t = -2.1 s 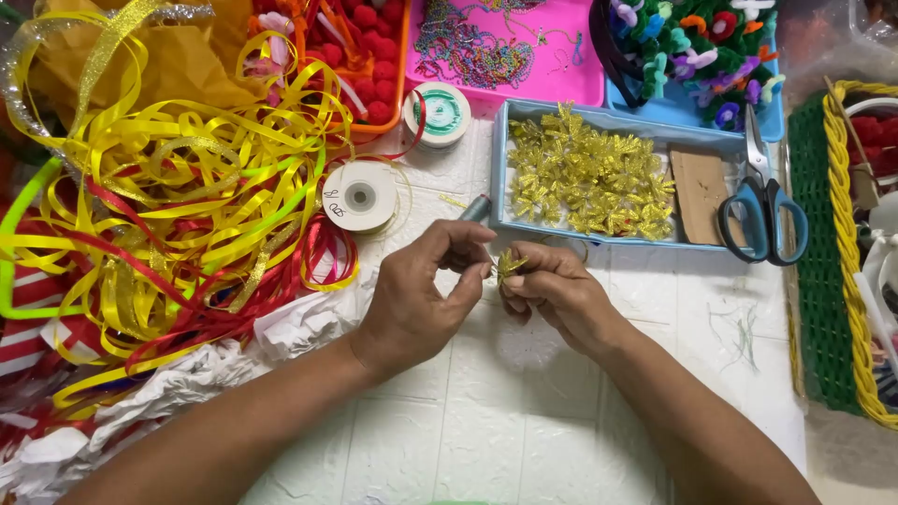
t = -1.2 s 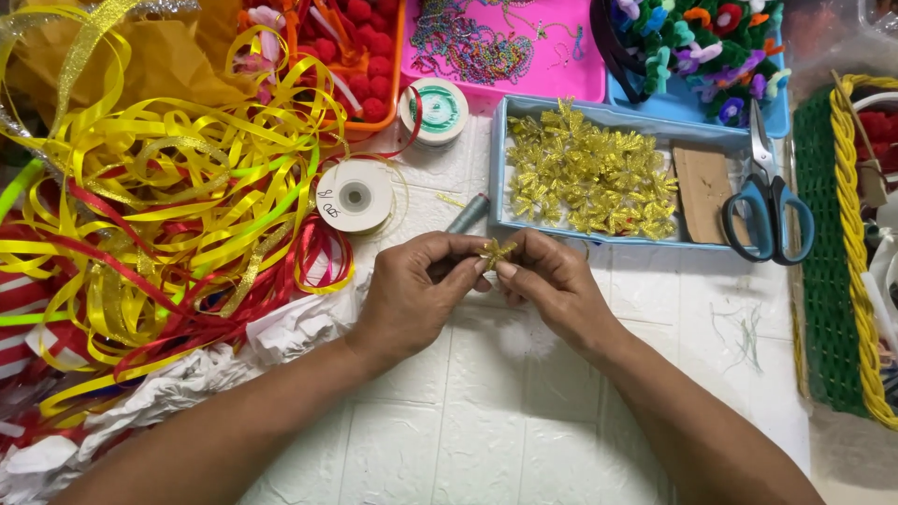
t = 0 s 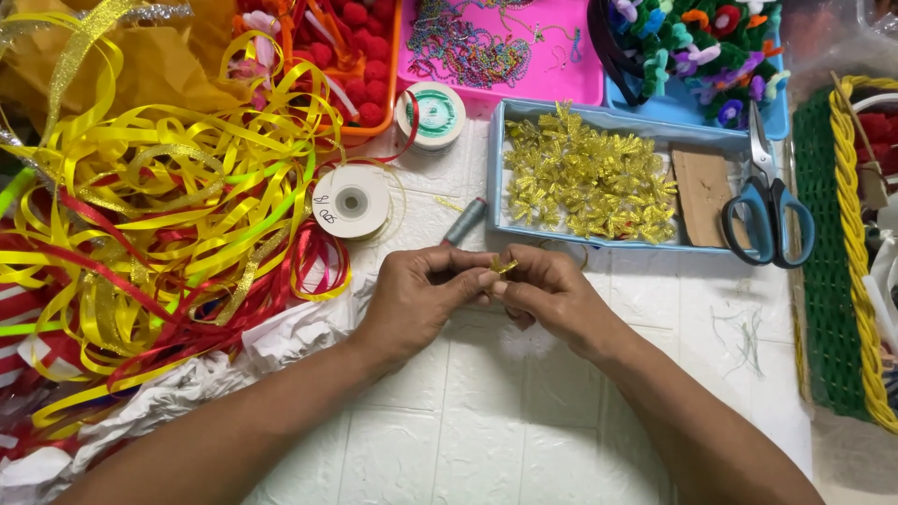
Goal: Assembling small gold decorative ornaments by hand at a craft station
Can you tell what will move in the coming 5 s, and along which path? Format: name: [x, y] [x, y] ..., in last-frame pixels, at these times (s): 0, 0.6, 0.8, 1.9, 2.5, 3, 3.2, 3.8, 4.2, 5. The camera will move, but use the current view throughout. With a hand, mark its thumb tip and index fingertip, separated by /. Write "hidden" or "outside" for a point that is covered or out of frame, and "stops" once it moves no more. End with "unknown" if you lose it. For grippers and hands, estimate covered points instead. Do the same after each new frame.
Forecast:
small gold ribbon flower: [502, 267] [485, 263] [485, 261] [494, 275] [491, 275] [493, 273] [492, 276] [499, 268] stops
left hand: [494, 272]/[496, 257] [484, 254]/[485, 255] [482, 257]/[482, 254] [487, 276]/[490, 266] [489, 273]/[489, 266] [485, 268]/[491, 262] [483, 270]/[487, 263] [483, 258]/[492, 262] [483, 272]/[492, 271] [485, 263]/[491, 275]
right hand: [495, 286]/[493, 295] [502, 270]/[493, 278] [499, 277]/[493, 285] [509, 266]/[502, 276] [514, 260]/[496, 264] [510, 261]/[503, 271] [506, 266]/[498, 270] [510, 260]/[503, 269] [511, 260]/[505, 269] [517, 255]/[508, 264]

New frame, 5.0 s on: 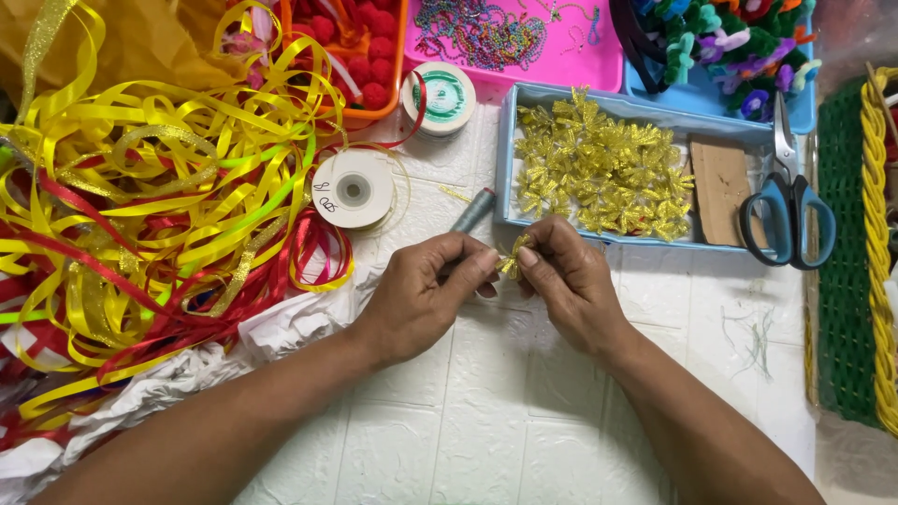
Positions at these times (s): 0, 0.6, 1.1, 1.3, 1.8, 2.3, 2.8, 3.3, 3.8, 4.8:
right hand: [526, 250]/[517, 258] [523, 253]/[515, 261] [537, 247]/[513, 249] [523, 252]/[509, 259] [517, 261]/[507, 262] [509, 266]/[502, 271] [514, 259]/[506, 263] stops

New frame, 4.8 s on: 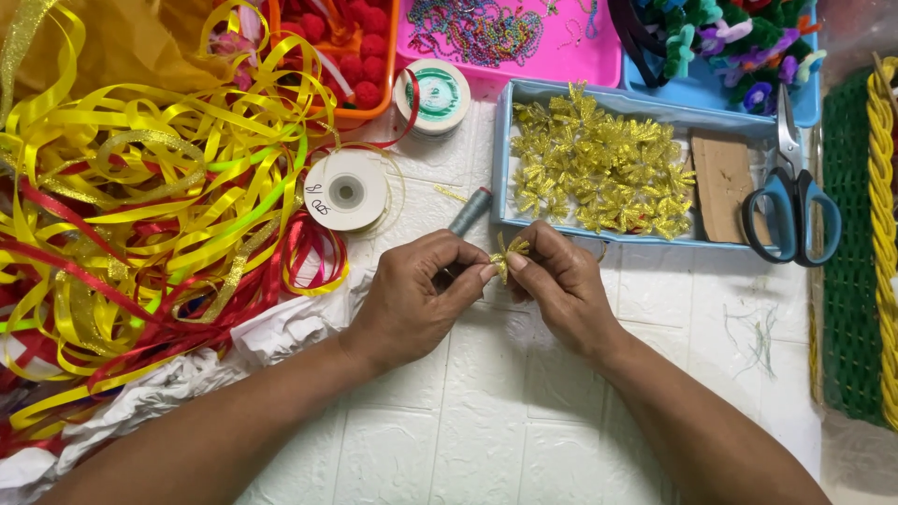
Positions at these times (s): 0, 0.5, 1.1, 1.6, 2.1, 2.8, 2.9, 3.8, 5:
small gold ribbon flower: [507, 257] [503, 263] [503, 256] [502, 261] [496, 259] [492, 265] [491, 273] [499, 264] [496, 264]
gray thread spool: [470, 210] [470, 210] [470, 210] [470, 210] [470, 210] [470, 210] [470, 210] [470, 210] [452, 201]

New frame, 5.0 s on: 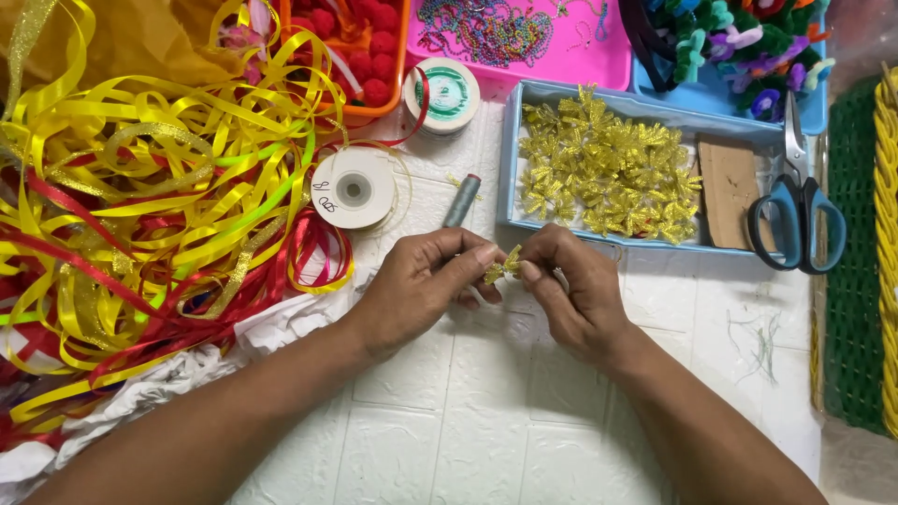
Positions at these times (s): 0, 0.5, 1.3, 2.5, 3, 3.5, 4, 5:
left hand: [493, 251]/[503, 262] [492, 262]/[498, 260] [496, 287]/[502, 286] [489, 269]/[494, 267] [488, 260]/[492, 259] [492, 269]/[498, 269] [488, 255]/[499, 254] [493, 258]/[498, 261]

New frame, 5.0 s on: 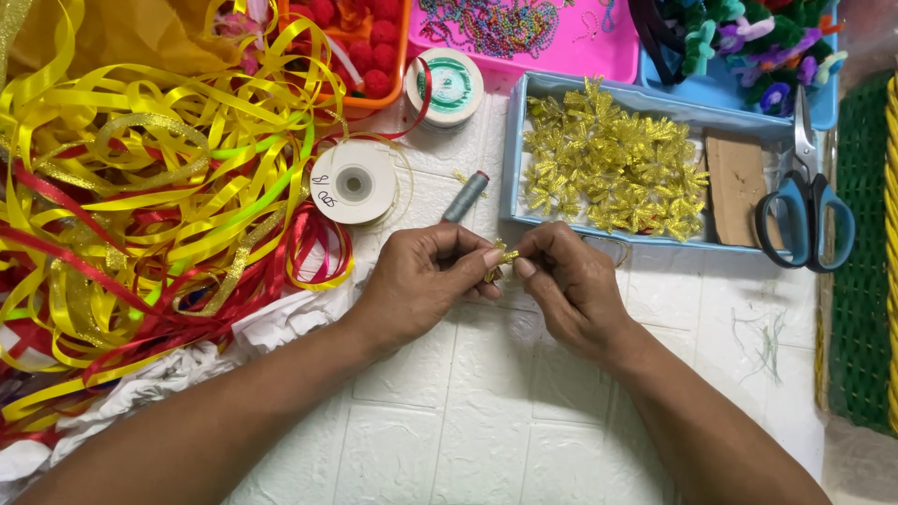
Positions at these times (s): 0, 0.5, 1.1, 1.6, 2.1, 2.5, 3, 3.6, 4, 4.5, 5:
small gold ribbon flower: [501, 260] [503, 265] [502, 268] [497, 275] [502, 277] [490, 313] [496, 320] [495, 308] [495, 319] [499, 321] [497, 330]
left hand: [496, 254]/[501, 257] [500, 259]/[504, 266] [504, 266]/[507, 252] [490, 263]/[502, 252] [494, 272]/[500, 255] [490, 303]/[493, 293] [488, 309]/[491, 301] [492, 299]/[491, 293] [492, 311]/[492, 302] stops
right hand: [531, 258]/[522, 257] [532, 257]/[521, 256] [526, 257]/[515, 258] [514, 266]/[511, 266] [513, 268]/[510, 268] [510, 301]/[512, 302] [519, 307]/[508, 309] [524, 307]/[518, 301] [511, 310]/[504, 314] [524, 306]/[508, 313] [518, 313]/[506, 320]

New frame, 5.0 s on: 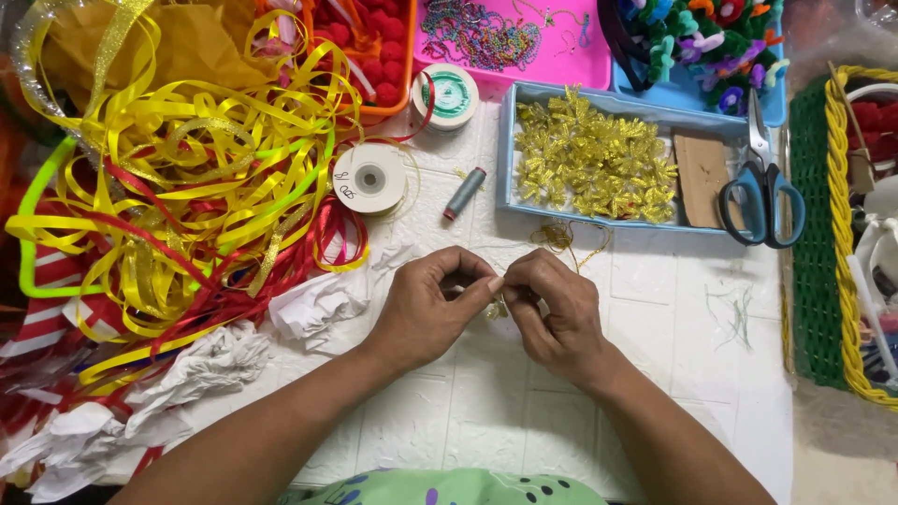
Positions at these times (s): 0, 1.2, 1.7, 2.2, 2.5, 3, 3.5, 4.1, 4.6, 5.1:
small gold ribbon flower: [497, 300] [493, 289] [493, 285] [492, 277] [492, 278] [494, 273] [495, 278] [500, 285] stops
left hand: [497, 282]/[492, 281] [481, 268]/[488, 270] [495, 283]/[487, 261] [487, 271]/[472, 252] [494, 276]/[477, 255] [492, 268]/[472, 247] [487, 257]/[491, 289] [491, 286]/[490, 278] [487, 270]/[487, 271] [488, 267]/[489, 270]
right hand: [514, 282]/[504, 290] [516, 279]/[507, 293] [511, 280]/[507, 292] [532, 269]/[513, 267] [508, 280]/[503, 282] [508, 277]/[496, 277] [516, 273]/[506, 282] [513, 274]/[505, 277] [524, 276]/[504, 276] [505, 281]/[494, 290]

